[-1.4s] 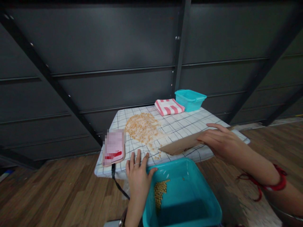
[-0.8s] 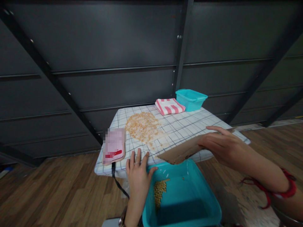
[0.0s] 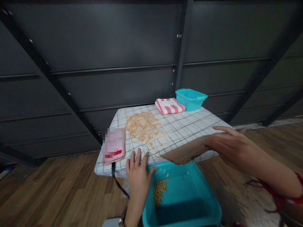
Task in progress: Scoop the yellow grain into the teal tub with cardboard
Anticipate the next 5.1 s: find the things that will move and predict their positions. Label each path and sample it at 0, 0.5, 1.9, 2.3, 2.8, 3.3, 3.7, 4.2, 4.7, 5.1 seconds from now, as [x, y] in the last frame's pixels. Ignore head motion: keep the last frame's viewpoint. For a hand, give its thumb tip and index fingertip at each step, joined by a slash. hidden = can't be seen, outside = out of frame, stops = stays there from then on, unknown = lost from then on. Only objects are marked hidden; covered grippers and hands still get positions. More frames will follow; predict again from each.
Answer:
right hand: [216, 144]/[206, 149] [217, 141]/[205, 147] [213, 142]/[205, 148] [211, 144]/[203, 150] [210, 145]/[202, 150] [213, 145]/[204, 150] [210, 143]/[201, 149] [215, 145]/[202, 151] [209, 143]/[202, 149] [209, 143]/[202, 150]

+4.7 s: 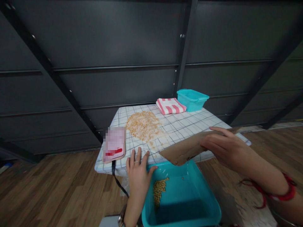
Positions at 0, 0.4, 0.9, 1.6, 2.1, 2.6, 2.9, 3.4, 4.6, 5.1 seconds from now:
brown cardboard piece: [193, 146] [192, 145] [192, 144] [195, 153] [194, 140] [194, 137] [194, 137] [193, 137] [192, 137] [195, 138]
right hand: [209, 144]/[201, 150] [209, 144]/[202, 150] [209, 143]/[201, 149] [213, 148]/[203, 152] [217, 137]/[204, 141] [213, 136]/[200, 140] [213, 137]/[200, 140] [212, 136]/[199, 140] [210, 135]/[197, 138] [209, 137]/[199, 140]

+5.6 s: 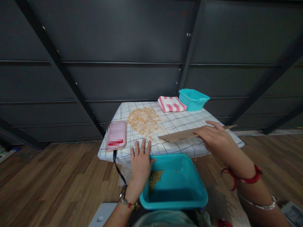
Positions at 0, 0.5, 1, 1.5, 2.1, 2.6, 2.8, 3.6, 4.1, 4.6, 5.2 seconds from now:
brown cardboard piece: [189, 133] [186, 133] [188, 135] [190, 134] [189, 137] [189, 138] [190, 139] [191, 142] [192, 143] [193, 145] [191, 142]
right hand: [205, 134]/[194, 137] [202, 133]/[191, 135] [204, 133]/[192, 136] [206, 134]/[194, 136] [206, 137]/[193, 139] [208, 138]/[194, 141] [208, 137]/[195, 141] [210, 140]/[198, 144] [210, 141]/[197, 144] [211, 143]/[199, 146] [210, 142]/[197, 144]

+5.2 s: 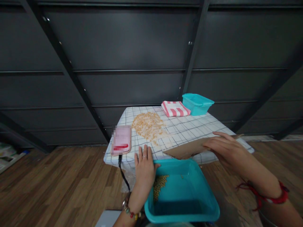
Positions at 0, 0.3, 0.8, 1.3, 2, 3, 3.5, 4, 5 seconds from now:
brown cardboard piece: [197, 147] [197, 145] [194, 146] [190, 144] [192, 140] [192, 137] [189, 142] [191, 136] [181, 135]
right hand: [217, 147]/[203, 149] [218, 145]/[203, 146] [212, 147]/[200, 150] [208, 147]/[196, 149] [207, 142]/[196, 145] [206, 140]/[196, 141] [204, 143]/[193, 145] [204, 138]/[194, 140] [194, 135]/[184, 138]

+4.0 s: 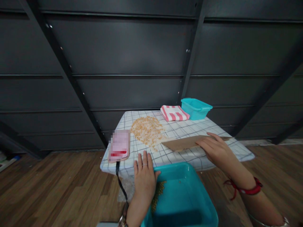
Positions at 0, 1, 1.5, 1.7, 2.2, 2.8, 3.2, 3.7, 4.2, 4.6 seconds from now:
brown cardboard piece: [192, 143] [182, 142] [180, 141] [182, 142] [186, 144] [189, 151] [188, 150] [191, 156] [192, 154] [191, 158]
right hand: [205, 145]/[195, 147] [195, 142]/[185, 145] [192, 140]/[182, 143] [197, 141]/[186, 144] [202, 143]/[191, 146] [207, 148]/[195, 151] [206, 149]/[193, 152] [211, 153]/[197, 155] [212, 154]/[198, 155] [211, 156]/[198, 160]

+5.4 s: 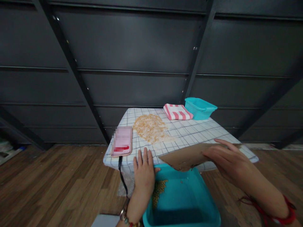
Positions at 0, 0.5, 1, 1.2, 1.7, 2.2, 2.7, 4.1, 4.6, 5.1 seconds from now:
brown cardboard piece: [196, 155] [196, 155] [195, 154] [195, 156] [200, 154] [198, 156] [200, 157] [191, 143] [196, 126] [182, 114]
right hand: [217, 157]/[202, 159] [217, 156]/[202, 159] [215, 155]/[201, 158] [214, 156]/[203, 160] [222, 156]/[206, 157] [221, 158]/[206, 160] [221, 158]/[206, 160] [207, 147]/[195, 148] [205, 125]/[198, 126] [186, 115]/[180, 113]

